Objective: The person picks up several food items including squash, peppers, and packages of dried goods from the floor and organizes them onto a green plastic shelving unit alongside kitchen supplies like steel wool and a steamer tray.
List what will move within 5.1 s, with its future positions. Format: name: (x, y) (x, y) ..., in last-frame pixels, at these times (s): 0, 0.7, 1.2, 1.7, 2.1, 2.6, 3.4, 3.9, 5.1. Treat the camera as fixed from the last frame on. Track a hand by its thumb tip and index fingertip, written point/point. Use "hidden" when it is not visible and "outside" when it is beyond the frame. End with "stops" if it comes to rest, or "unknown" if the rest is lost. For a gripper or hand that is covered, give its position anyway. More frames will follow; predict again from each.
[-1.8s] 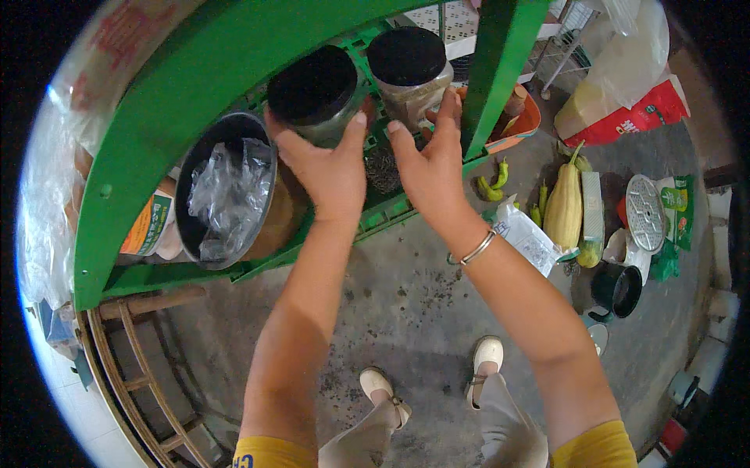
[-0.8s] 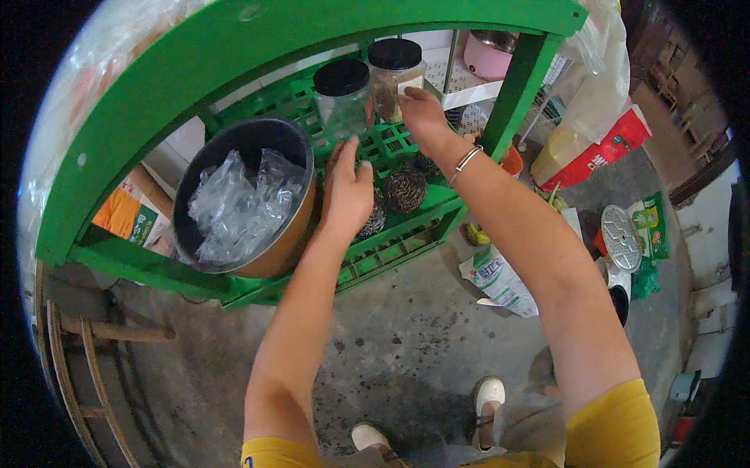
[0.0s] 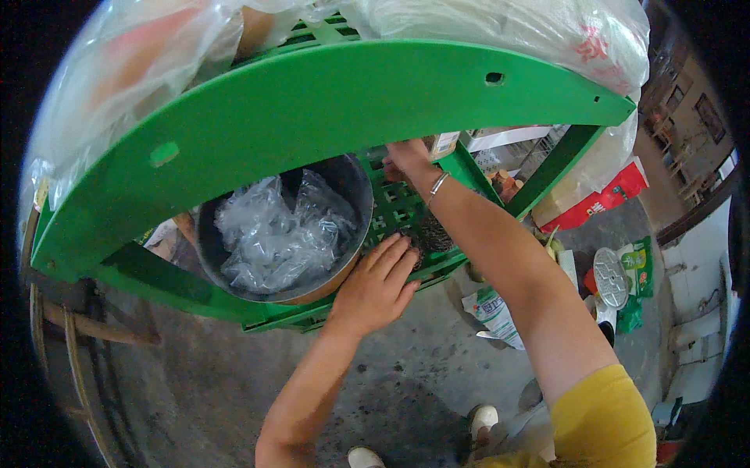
clear jar with black lid and red label: (377, 158) (376, 124) (376, 124) hidden hidden hidden hidden hidden hidden
black-lidded jar with white label: (439, 145) (418, 124) (432, 131) (376, 151) (380, 142) hidden hidden hidden (409, 117)
left hand: (414, 283)/(413, 252) (413, 250)/(391, 210) (419, 251)/(390, 216) (416, 253)/(393, 226) (417, 251)/(394, 227) (420, 252)/(395, 227) (423, 252)/(397, 230) (422, 255)/(398, 231) (423, 249)/(398, 222)
right hand: (381, 135)/(398, 136) (421, 125)/(462, 109) (424, 133)/(456, 113) (374, 166)/(412, 121) (370, 138)/(407, 108) (392, 108)/(406, 85) (395, 105)/(409, 87) (393, 104)/(409, 87) (402, 123)/(414, 111)

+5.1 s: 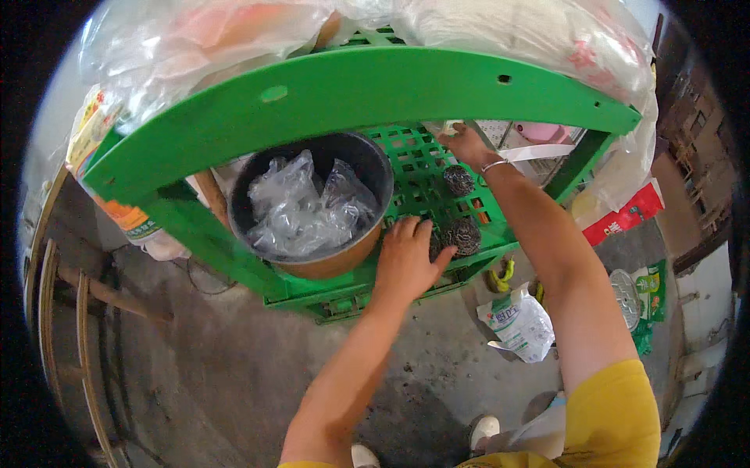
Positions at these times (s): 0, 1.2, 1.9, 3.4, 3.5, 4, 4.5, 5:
steel wool ball: (458, 180) (458, 180) (458, 180) (458, 180) (458, 180) (441, 189) (476, 210) (502, 212)
steel wool ball: (432, 243) (432, 243) (432, 243) (421, 245) (415, 244) stops
left hand: (448, 249)/(427, 221) (353, 299)/(345, 276) (359, 307)/(353, 285) (414, 266)/(398, 234) (413, 263)/(394, 234) (415, 255)/(393, 228) (414, 262)/(395, 233) (406, 258)/(392, 231)
right hand: (437, 132)/(448, 122) (459, 241)/(464, 210) (503, 236)/(498, 227) (452, 249)/(463, 215) (453, 241)/(463, 215) (446, 189)/(451, 171) (479, 213)/(481, 207) (504, 218)/(501, 220)

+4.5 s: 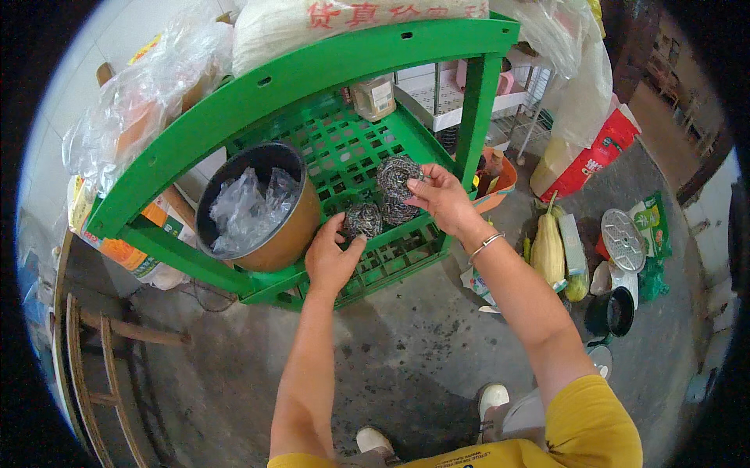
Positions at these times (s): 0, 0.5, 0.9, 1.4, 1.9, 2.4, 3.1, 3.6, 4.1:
steel wool ball: (400, 177) (432, 173) (419, 202) (389, 226) (403, 229) (424, 195) (428, 189) stops
left hand: (363, 239)/(342, 216) (354, 237)/(338, 215) (361, 230)/(359, 218) (377, 246)/(367, 218) (372, 261)/(363, 238) (351, 256)/(342, 230) (368, 256)/(352, 224) (351, 285)/(336, 250) (326, 291)/(309, 258)
right hand: (411, 180)/(414, 173) (440, 178)/(442, 181) (430, 220)/(444, 201) (419, 241)/(421, 208) (415, 242)/(421, 209) (433, 209)/(435, 185) (434, 221)/(436, 188) (420, 233)/(421, 196) (396, 278)/(390, 260)

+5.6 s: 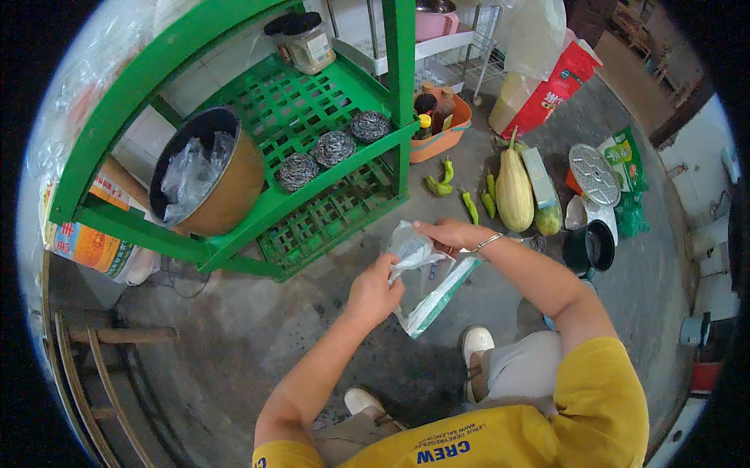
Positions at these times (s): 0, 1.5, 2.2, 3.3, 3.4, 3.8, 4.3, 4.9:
white and green plastic package: (427, 276) (609, 200) (655, 311) stops
knife with light blue handle: (470, 250) (470, 250) (470, 250) (446, 257) (431, 266) (428, 254) (450, 254) (450, 254)
small whisk with wooden handle: hidden (524, 241) (524, 241) (524, 241) (524, 241) (524, 241) (524, 241) (510, 263)
left hand: (400, 281)/(393, 261) (346, 239)/(331, 218) (349, 245)/(337, 228) (406, 278)/(397, 263) (411, 277)/(400, 263) (373, 263)/(370, 264) (374, 266)/(379, 272) (384, 272)/(388, 274)
right hand: (418, 224)/(435, 249) (643, 236)/(642, 233) (536, 248)/(534, 254) (473, 264)/(474, 253) (466, 265)/(467, 254) (460, 262)/(464, 252) (477, 256)/(482, 258) (490, 263)/(489, 271)

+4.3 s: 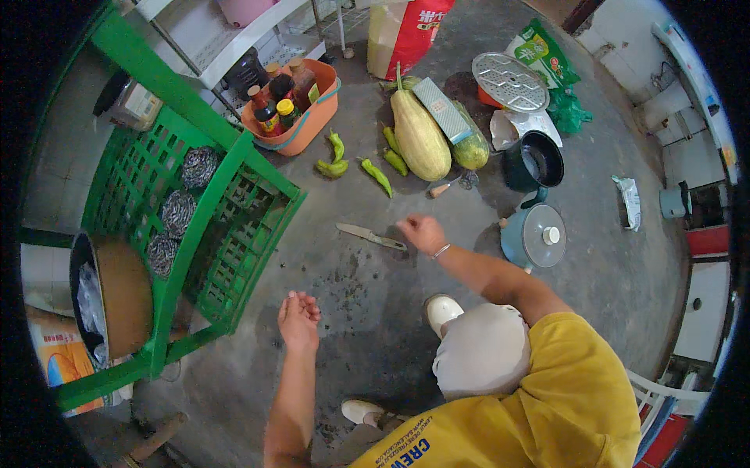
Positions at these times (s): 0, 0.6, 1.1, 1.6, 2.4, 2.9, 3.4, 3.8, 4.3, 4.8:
small whisk with wooden handle: (451, 186) (444, 215) (389, 236) stops
long light blue box: (442, 110) (442, 110) (442, 110) (449, 107) (355, 230) (343, 248) stops
curved green-orange pepper: (332, 168) (332, 168) (332, 168) (332, 168) (332, 168) (332, 168) (332, 168) (365, 180) (421, 196) (376, 203)
left hand: (292, 293)/(301, 295) (306, 291)/(312, 291) (321, 286)/(324, 283) (321, 285)/(324, 283) unknown
right hand: (404, 224)/(411, 222) (424, 222)/(427, 229) (449, 166)/(459, 153) (456, 137)/(476, 116) (387, 252)/(387, 222) (379, 213)/(377, 200) (351, 175)/(343, 164) (379, 187)/(373, 182) (446, 203)/(419, 201) (382, 200)/(381, 199)

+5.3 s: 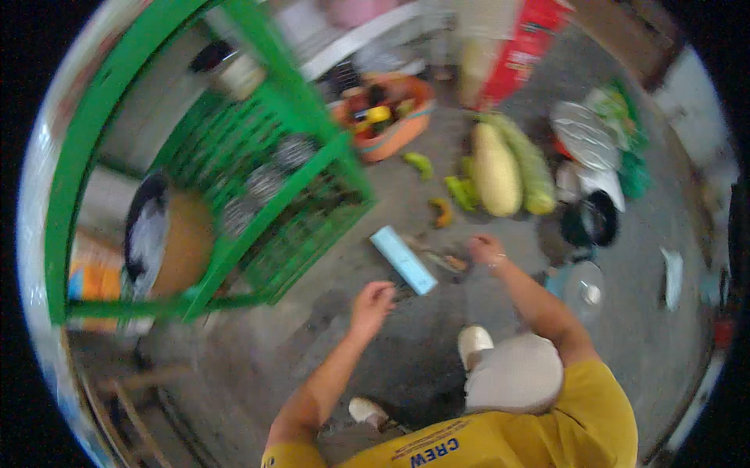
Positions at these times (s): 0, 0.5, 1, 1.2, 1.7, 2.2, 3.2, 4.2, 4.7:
large pale yellow squash: (497, 170) (497, 170) (497, 170) (497, 170) (495, 170) (495, 203) (416, 289) (337, 288) (281, 265)
left hand: (391, 289)/(392, 284) (379, 298)/(379, 295) (382, 300)/(382, 294) (383, 298)/(384, 293) (393, 302)/(394, 297) (406, 313)/(406, 310) (362, 264)/(360, 268) (293, 286)/(300, 284) (252, 269)/(267, 265)
right hand: (473, 238)/(472, 238) (442, 223)/(444, 219) (513, 205)/(523, 206) (492, 187)/(525, 179) (486, 194)/(523, 175) (504, 216)/(511, 210) (443, 310)/(437, 272) (364, 294)/(360, 262) (277, 258)/(288, 234)

